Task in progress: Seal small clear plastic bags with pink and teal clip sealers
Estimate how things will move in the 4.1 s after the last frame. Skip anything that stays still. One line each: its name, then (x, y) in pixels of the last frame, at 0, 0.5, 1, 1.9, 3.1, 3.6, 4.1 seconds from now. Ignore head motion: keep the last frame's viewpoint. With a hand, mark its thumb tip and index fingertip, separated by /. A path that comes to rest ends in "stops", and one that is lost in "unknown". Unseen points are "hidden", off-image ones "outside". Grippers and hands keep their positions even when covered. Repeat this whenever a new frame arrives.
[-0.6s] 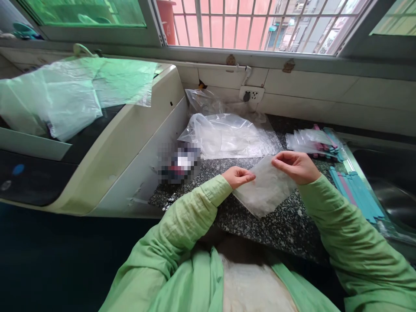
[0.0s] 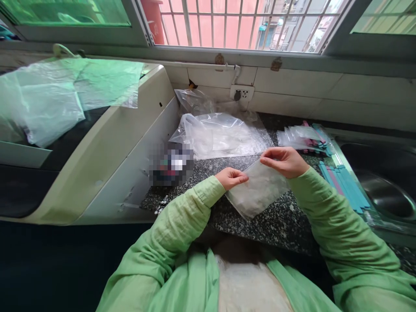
small clear plastic bag with white contents: (257, 189) (258, 189) (253, 192) (257, 196) (247, 193) (247, 184) (247, 186)
left hand: (252, 180)/(246, 185) (253, 179)/(248, 186) (252, 179)/(246, 183) (255, 185)/(248, 189) (250, 174)/(244, 180) (245, 167)/(244, 174) (244, 168)/(242, 172)
right hand: (259, 160)/(260, 162) (260, 159)/(263, 162) (253, 164)/(256, 167) (251, 166)/(255, 168) (248, 165)/(251, 167) (253, 162)/(255, 165) (252, 164)/(255, 167)

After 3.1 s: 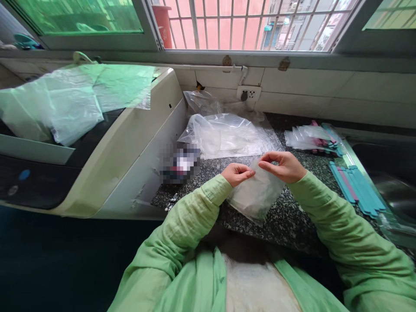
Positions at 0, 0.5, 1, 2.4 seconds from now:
small clear plastic bag with white contents: (256, 192) (255, 182) (256, 184) (252, 183)
left hand: (259, 173)/(252, 179) (254, 166)/(252, 173) (253, 167)/(250, 172) (245, 156)/(243, 161)

